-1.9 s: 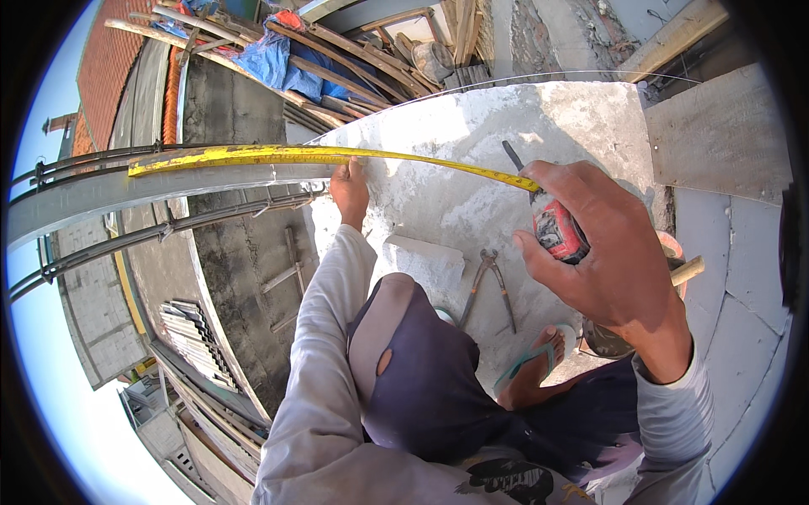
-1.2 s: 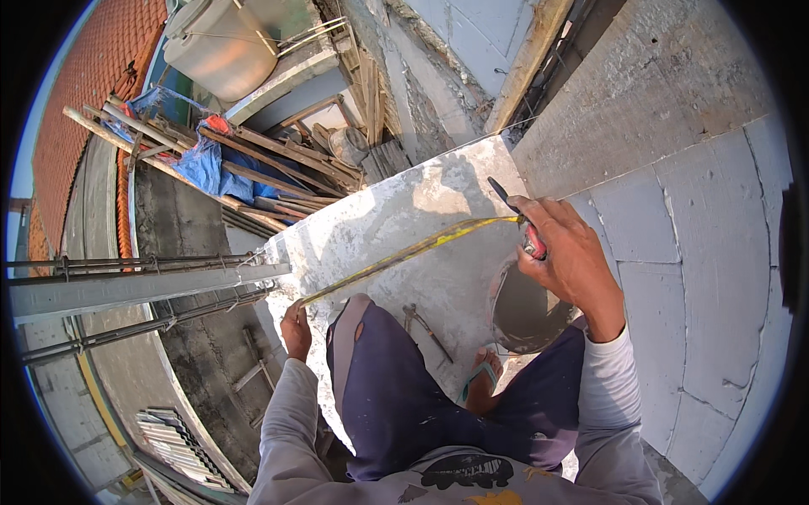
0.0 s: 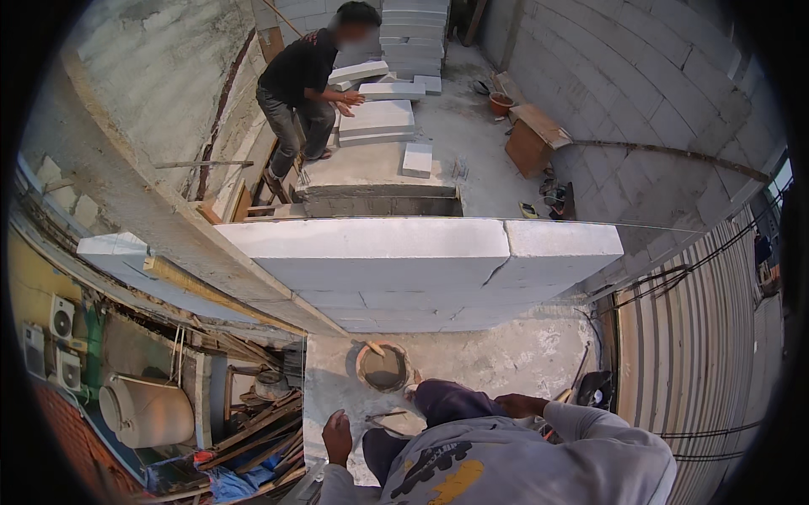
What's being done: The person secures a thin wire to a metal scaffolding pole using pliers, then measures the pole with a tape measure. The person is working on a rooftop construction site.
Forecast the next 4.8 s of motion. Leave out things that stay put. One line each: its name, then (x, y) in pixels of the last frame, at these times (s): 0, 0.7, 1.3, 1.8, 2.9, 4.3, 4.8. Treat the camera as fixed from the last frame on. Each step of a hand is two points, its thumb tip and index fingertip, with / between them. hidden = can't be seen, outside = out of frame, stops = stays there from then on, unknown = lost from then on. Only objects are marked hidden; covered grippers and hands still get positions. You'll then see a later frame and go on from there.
thin white string line: (657, 227) (657, 227) (657, 227) (657, 227) (657, 227) (683, 242) (696, 239)
left hand: (345, 417)/(342, 410) (339, 437)/(338, 432) (365, 420)/(368, 415) (493, 357)/(488, 354) (703, 263)/(700, 264) (696, 251)/(693, 251) (701, 257)/(701, 258)
right hand: (491, 413)/(487, 410) (488, 410)/(481, 403) (542, 392)/(538, 382) (567, 394)/(564, 391) (705, 265)/(707, 262) (703, 263)/(702, 263) (703, 249)/(706, 238)

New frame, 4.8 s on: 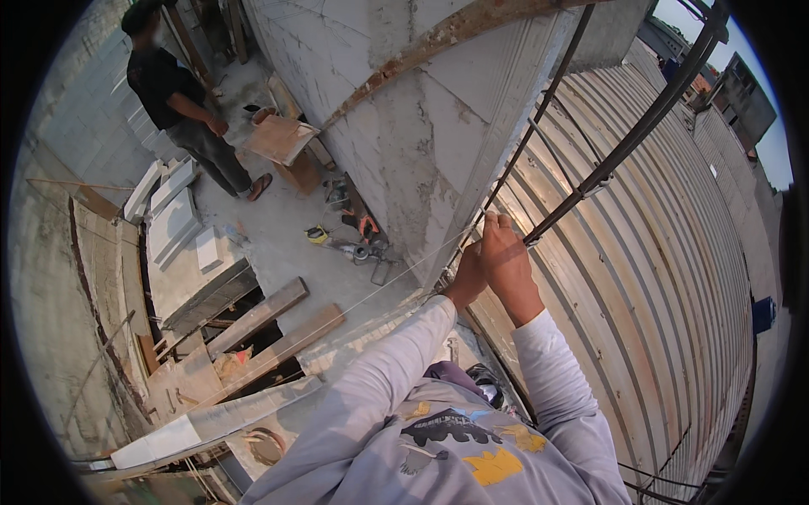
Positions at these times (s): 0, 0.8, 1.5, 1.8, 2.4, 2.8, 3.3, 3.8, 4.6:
thin white string line: (463, 232) (474, 239) (478, 236) (456, 222) (482, 212) (481, 208) (487, 194) (510, 239) (249, 414)
left hand: (500, 248)/(505, 246) (509, 240)/(517, 241) (462, 232)/(475, 235) (435, 212)/(441, 220) (472, 185)/(472, 191) (464, 186)/(466, 189) (474, 180)/(465, 175) (436, 262)/(432, 258) (241, 479)/(247, 471)
right hand: (489, 242)/(493, 214) (501, 223)/(502, 211) (471, 255)/(476, 251) (456, 237)/(450, 238) (487, 216)/(485, 201) (499, 216)/(497, 208) (513, 209)/(500, 199) (553, 310)/(527, 290) (148, 408)/(147, 399)

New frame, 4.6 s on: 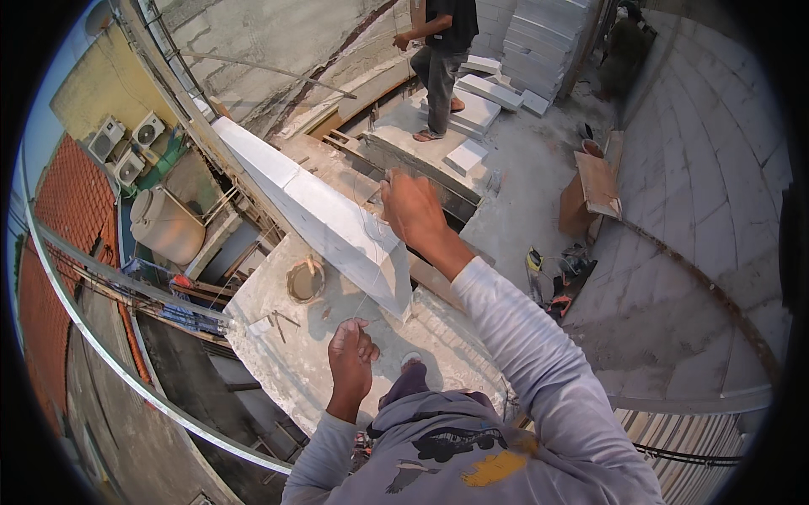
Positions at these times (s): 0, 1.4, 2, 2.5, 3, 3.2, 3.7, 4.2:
thin white string line: (373, 278) (428, 280) hidden hidden hidden hidden hidden hidden
left hand: (350, 323)/(364, 326) (329, 296)/(336, 293) (367, 360)/(364, 365) (428, 359)/(429, 360) (474, 246)/(472, 251) (473, 207)/(472, 212) (489, 232)/(486, 237) (514, 105)/(511, 109)
right hand: (388, 186)/(392, 181) (475, 292)/(475, 289) (543, 387)/(541, 386) (562, 331)/(557, 332) (591, 242)/(587, 245) (588, 241)/(584, 246) (572, 182)/(571, 187) (581, 136)/(580, 141)

